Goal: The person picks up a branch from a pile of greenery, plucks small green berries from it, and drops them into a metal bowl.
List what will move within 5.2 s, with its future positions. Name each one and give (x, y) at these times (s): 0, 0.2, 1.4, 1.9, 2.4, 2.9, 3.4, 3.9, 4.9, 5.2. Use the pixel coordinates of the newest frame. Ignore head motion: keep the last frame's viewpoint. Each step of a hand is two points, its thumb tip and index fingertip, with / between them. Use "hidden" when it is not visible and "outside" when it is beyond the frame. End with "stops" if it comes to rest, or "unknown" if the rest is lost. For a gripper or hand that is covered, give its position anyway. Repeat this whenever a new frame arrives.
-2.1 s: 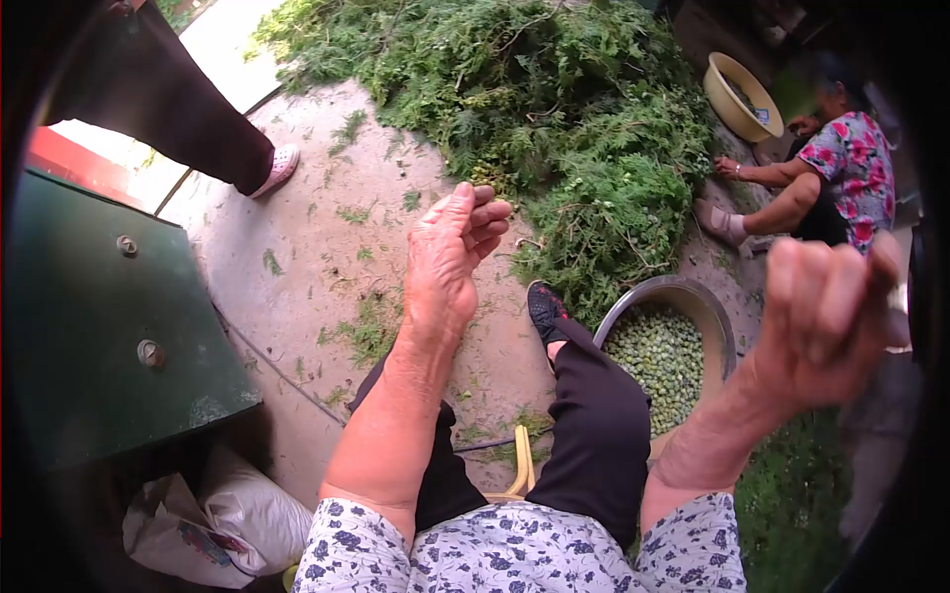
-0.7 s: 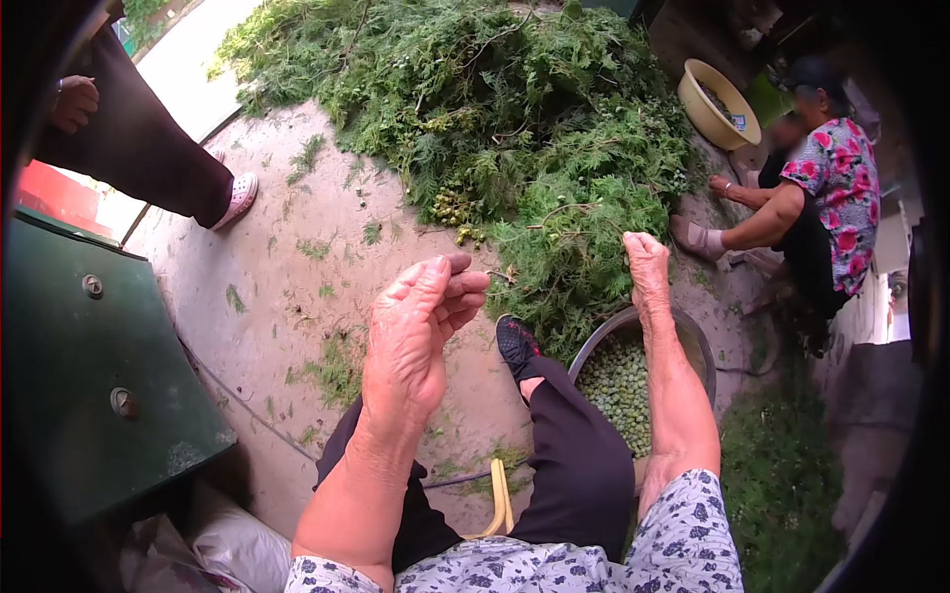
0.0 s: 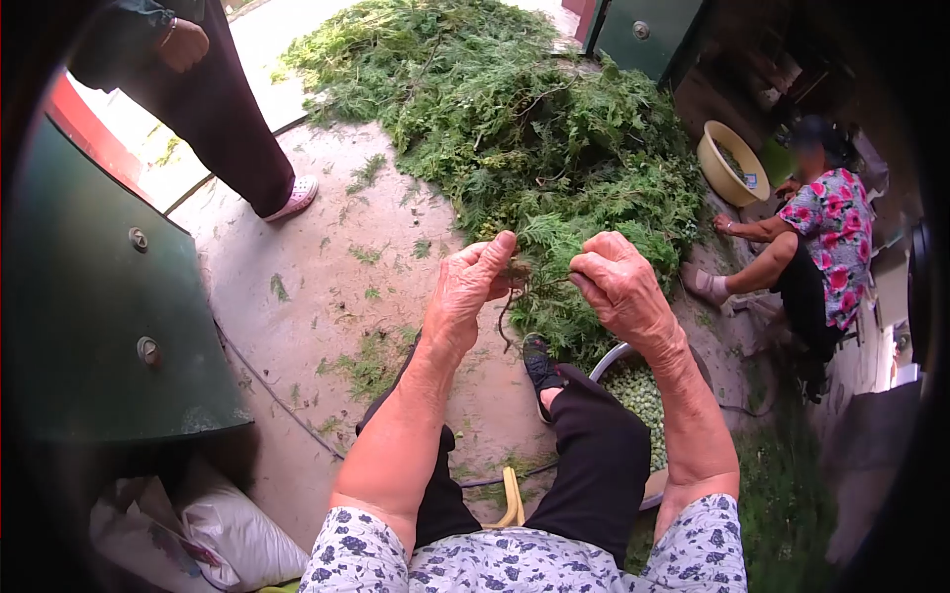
small cypress sprig: (543, 276) (505, 271) (507, 254) (498, 245) (505, 250) (436, 269) (452, 265) (496, 479) hidden hidden
left hand: (509, 240)/(516, 254) (502, 253)/(507, 256) (524, 263)/(525, 265) (512, 255)/(510, 259) (507, 256)/(504, 257) (414, 219)/(418, 243) (433, 231)/(438, 255) (329, 248)/(325, 239) (374, 227)/(378, 224) (417, 221)/(421, 215)
right hand: (579, 276)/(582, 266) (542, 276)/(543, 263) (545, 247)/(540, 237) (583, 227)/(564, 228) (570, 235)/(549, 237) (658, 330)/(658, 315) (528, 322)/(524, 318) (524, 451)/(526, 444) (616, 295)/(613, 292) (574, 293)/(581, 281)

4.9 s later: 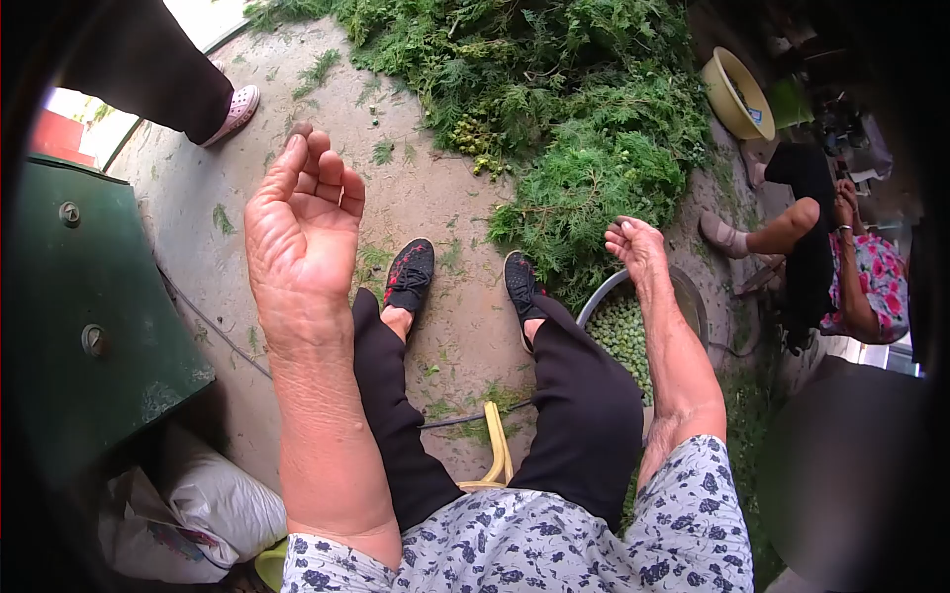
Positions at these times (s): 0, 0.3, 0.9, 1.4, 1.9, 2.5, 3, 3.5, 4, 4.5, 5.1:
bushy cypress sprig: hidden (565, 210) (564, 180) (382, 146) (380, 158) (416, 152) (464, 196) (370, 172) (356, 160) (340, 179) (487, 438)
left hand: (293, 141)/(300, 134) (361, 122)/(369, 113) (479, 145)/(474, 136) (413, 143)/(433, 133) (423, 153)/(447, 142) (455, 163)/(451, 137) (470, 185)/(471, 180) (371, 122)/(382, 143) (317, 127)/(334, 143) (313, 132)/(331, 136) (227, 169)/(228, 156)
right hand: (624, 220)/(618, 214) (571, 211)/(578, 196) (597, 200)/(596, 169) (486, 261)/(464, 234) (471, 150)/(471, 98) (580, 109)/(553, 96) (488, 168)/(498, 143) (619, 134)/(602, 113) (660, 258)/(657, 239) (531, 232)/(536, 232) (495, 348)/(498, 340)

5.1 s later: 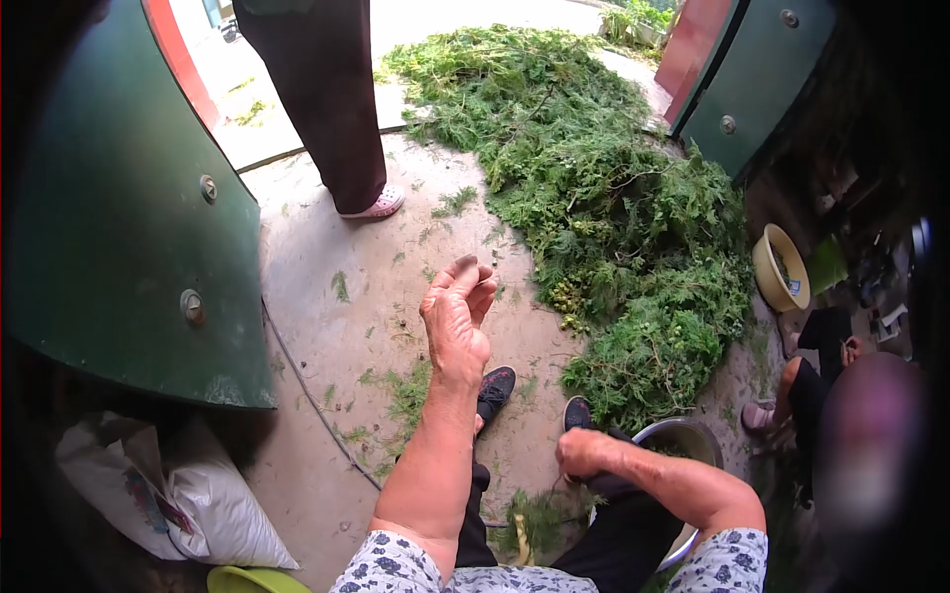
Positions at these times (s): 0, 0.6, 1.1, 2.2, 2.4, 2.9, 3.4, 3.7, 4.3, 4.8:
forked cypress branch with berries: hidden hidden (649, 362) (649, 380) (664, 383) (694, 360) (551, 283) (543, 275) (600, 292) (607, 291)
left hand: (472, 268)/(470, 259) (505, 273)/(506, 264) (574, 286)/(572, 279) (604, 295)/(602, 288) (601, 300)/(600, 292) (612, 311)/(612, 304) (552, 271)/(550, 274) (556, 279)/(558, 278) (620, 324)/(617, 320) (624, 318)/(618, 317)
right hand: (567, 447)/(568, 444) (613, 398)/(609, 392) (671, 376)/(671, 368) (694, 417)/(696, 421) (722, 418)/(724, 423) (756, 386)/(755, 387) (605, 380)/(607, 372) (627, 355)/(628, 339) (628, 314)/(630, 311) (673, 313)/(662, 306)

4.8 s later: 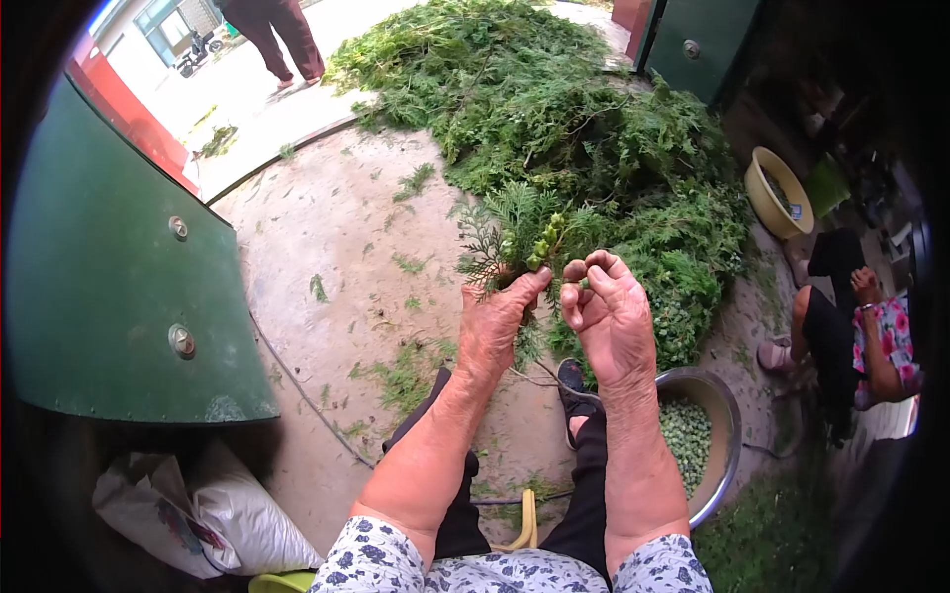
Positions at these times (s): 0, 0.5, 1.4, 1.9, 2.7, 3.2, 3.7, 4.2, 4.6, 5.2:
forked cypress branch with berries: (520, 249) (544, 265) (515, 261) (531, 264) (540, 274) (548, 275) (570, 282) (563, 293) (550, 283) (554, 283)
left hand: (544, 276)/(541, 276) (553, 288)/(557, 290) (534, 280)/(533, 289) (554, 291)/(549, 288) (553, 293)/(549, 288) (566, 297)/(564, 287) (594, 302)/(592, 298) (584, 308)/(579, 301) (565, 296)/(561, 293) (572, 302)/(567, 288)
right hand: (601, 262)/(589, 255) (555, 282)/(566, 257) (607, 271)/(593, 262) (570, 277)/(573, 274) (609, 262)/(603, 254) (592, 274)/(596, 266) (620, 272)/(624, 275) (648, 270)/(641, 274) (603, 281)/(601, 278) (653, 258)/(636, 262)

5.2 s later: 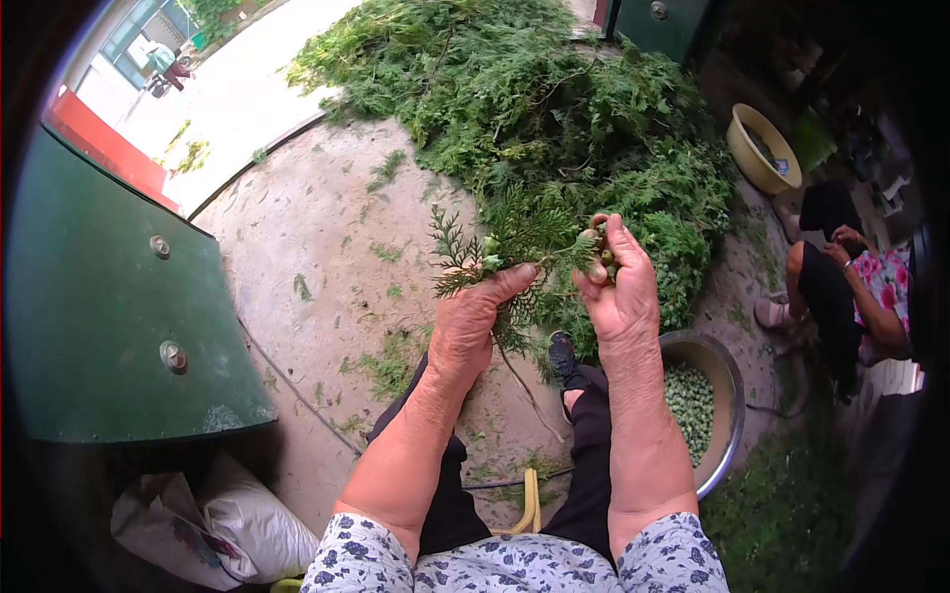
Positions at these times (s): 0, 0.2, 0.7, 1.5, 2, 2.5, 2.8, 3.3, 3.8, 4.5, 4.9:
forked cypress branch with berries: (512, 252) (495, 251) (522, 272) (523, 282) (455, 251) (413, 254) (417, 254) (433, 247) (457, 274) (416, 261) (401, 234)
left hand: (531, 270)/(526, 256) (525, 265)/(523, 255) (538, 285)/(526, 272) (525, 279)/(523, 270) (452, 232)/(446, 235) (391, 225)/(395, 235) (396, 225)/(402, 236) (408, 227)/(414, 232) (359, 241)/(344, 221) (375, 216)/(391, 210) (374, 216)/(377, 212)
right hand: (619, 216)/(602, 221) (593, 229)/(584, 227) (541, 266)/(543, 248) (541, 264)/(537, 253) (649, 239)/(646, 229) (690, 401)/(695, 391) (676, 377)/(685, 369) (555, 330)/(553, 310) (542, 326)/(542, 306) (508, 429)/(489, 415) (503, 429)/(482, 417)

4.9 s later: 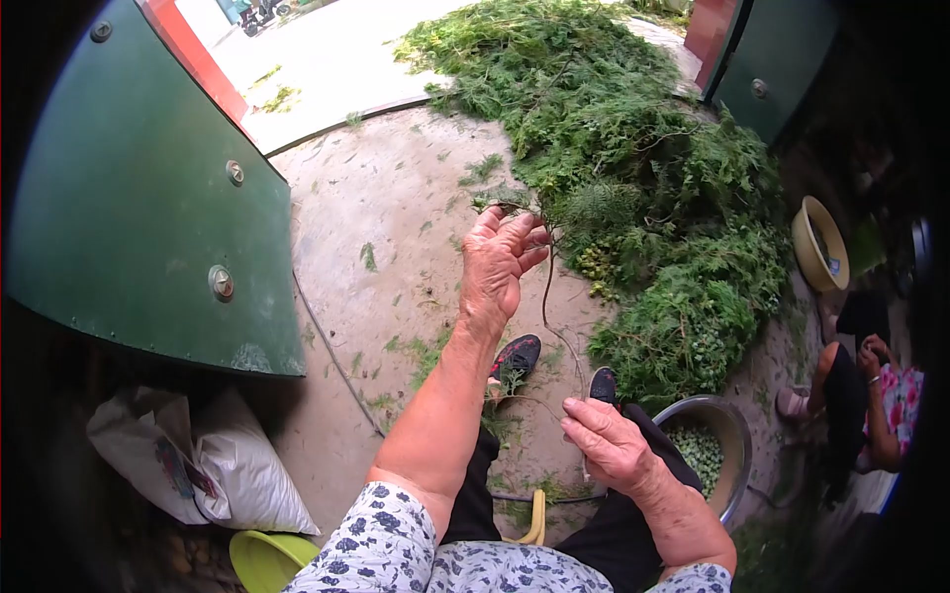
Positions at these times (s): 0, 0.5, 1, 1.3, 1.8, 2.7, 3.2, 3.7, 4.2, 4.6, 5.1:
forked cypress branch with berries: (546, 237) (550, 244) (581, 264) (591, 271) (614, 268) (607, 261) (606, 262) (608, 281) (613, 279) (588, 303) (620, 329)
left hand: (521, 212)/(521, 210) (561, 238)/(536, 207) (609, 279)/(593, 244) (616, 287)/(603, 250) (635, 297)/(621, 250) (629, 289)/(621, 254) (625, 290)/(618, 252) (623, 283)/(615, 260) (623, 296)/(621, 282) (629, 319)/(635, 291) (641, 309)/(643, 300)
right hand: (579, 437)/(571, 421) (595, 410)/(576, 393) (621, 291)/(623, 277) (625, 290)/(622, 280) (640, 296)/(639, 287) (647, 291)/(644, 279) (641, 295)/(640, 289) (676, 282)/(673, 266) (662, 280)/(665, 269) (654, 279)/(661, 277) (654, 283)/(653, 281)

